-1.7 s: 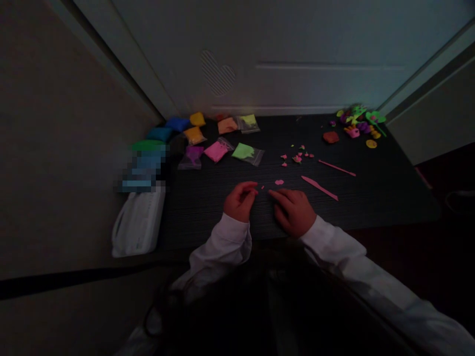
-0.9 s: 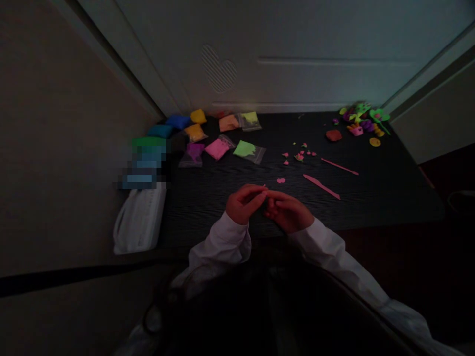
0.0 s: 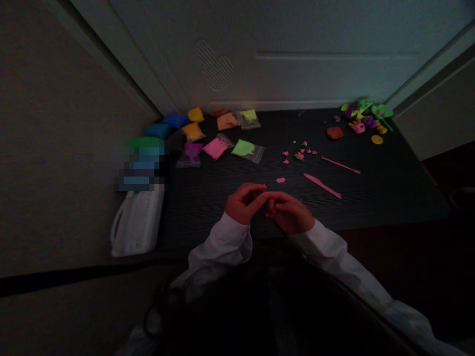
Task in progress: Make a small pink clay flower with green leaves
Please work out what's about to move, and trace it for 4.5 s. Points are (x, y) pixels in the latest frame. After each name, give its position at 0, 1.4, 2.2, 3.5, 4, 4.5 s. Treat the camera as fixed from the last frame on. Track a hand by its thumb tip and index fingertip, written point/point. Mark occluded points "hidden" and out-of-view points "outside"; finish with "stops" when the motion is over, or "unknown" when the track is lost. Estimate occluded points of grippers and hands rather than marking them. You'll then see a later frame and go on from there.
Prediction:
small pink clay petal: (267, 193) (254, 229) (260, 223) (281, 189) (285, 181) (286, 180)
pink plastic clay knife: (322, 185) (322, 185) (322, 185) (322, 185) (321, 174) (322, 174)
left hand: (267, 196)/(266, 189) (255, 237)/(262, 199) (257, 230)/(266, 199) (265, 197)/(265, 194) (260, 195)/(264, 193) (260, 195)/(262, 192)
right hand: (278, 208)/(267, 196) (266, 235)/(260, 228) (268, 230)/(263, 224) (283, 190)/(284, 191) (287, 180)/(288, 181) (287, 178)/(289, 180)

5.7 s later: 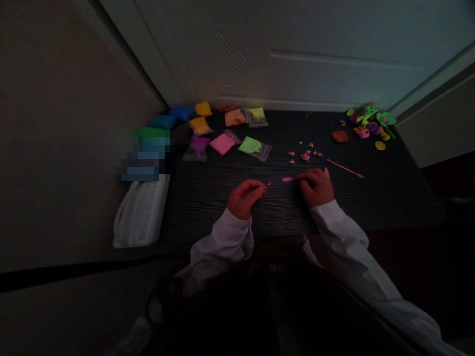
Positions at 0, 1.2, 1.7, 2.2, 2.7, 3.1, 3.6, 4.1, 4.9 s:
small pink clay bit: (269, 184) (267, 180) (270, 184) (269, 182) (272, 187) (274, 188) (273, 186) (278, 189) (283, 187)
left hand: (263, 189)/(265, 188) (268, 181)/(263, 175) (270, 183)/(264, 183) (269, 183)/(264, 171) (272, 185)/(269, 188) (272, 184)/(268, 181) (274, 188)/(271, 169) (270, 183)/(267, 169) (268, 181)/(270, 173)
right hand: (302, 180)/(297, 179) (308, 179)/(302, 174) (306, 177)/(302, 173) (307, 178)/(302, 173) (307, 177)/(302, 173) (300, 183)/(295, 176) (278, 194)/(275, 182) (281, 191)/(280, 187) (284, 189)/(282, 184)

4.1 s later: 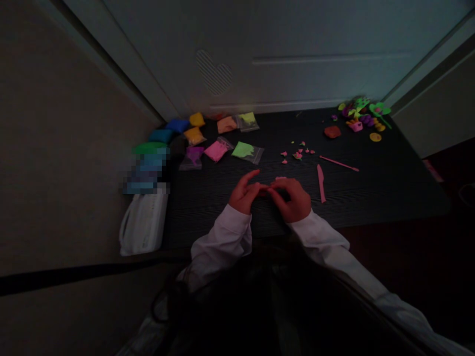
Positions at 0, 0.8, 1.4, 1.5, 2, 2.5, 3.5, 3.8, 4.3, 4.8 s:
left hand: (260, 185)/(259, 171) (259, 183)/(261, 175) (259, 183)/(263, 178) (259, 183)/(263, 178) (260, 184)/(264, 179) stops
right hand: (272, 192)/(271, 188) (275, 190)/(273, 184) (275, 190)/(274, 187) (273, 191)/(274, 188) (275, 191)/(273, 191) (275, 190)/(271, 184) (276, 192)/(278, 195) (274, 191)/(274, 188) (276, 190)/(279, 189) (281, 189)/(273, 188)

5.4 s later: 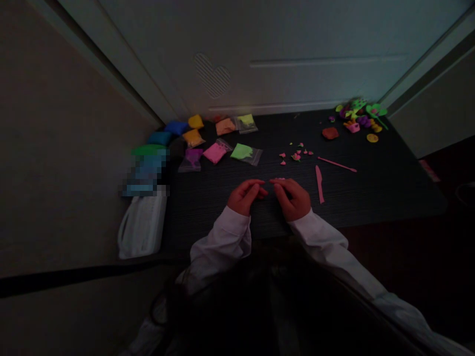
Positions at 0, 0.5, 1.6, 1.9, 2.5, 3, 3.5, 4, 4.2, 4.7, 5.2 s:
small pink clay bit: (273, 183) (270, 189) (270, 198) stops
left hand: (260, 185)/(264, 183) (260, 186)/(264, 183) (253, 183)/(257, 182) stops
right hand: (277, 189)/(270, 183) (272, 191)/(273, 188) (271, 200)/(277, 200) (268, 201)/(277, 200) (275, 209)/(270, 196) stops

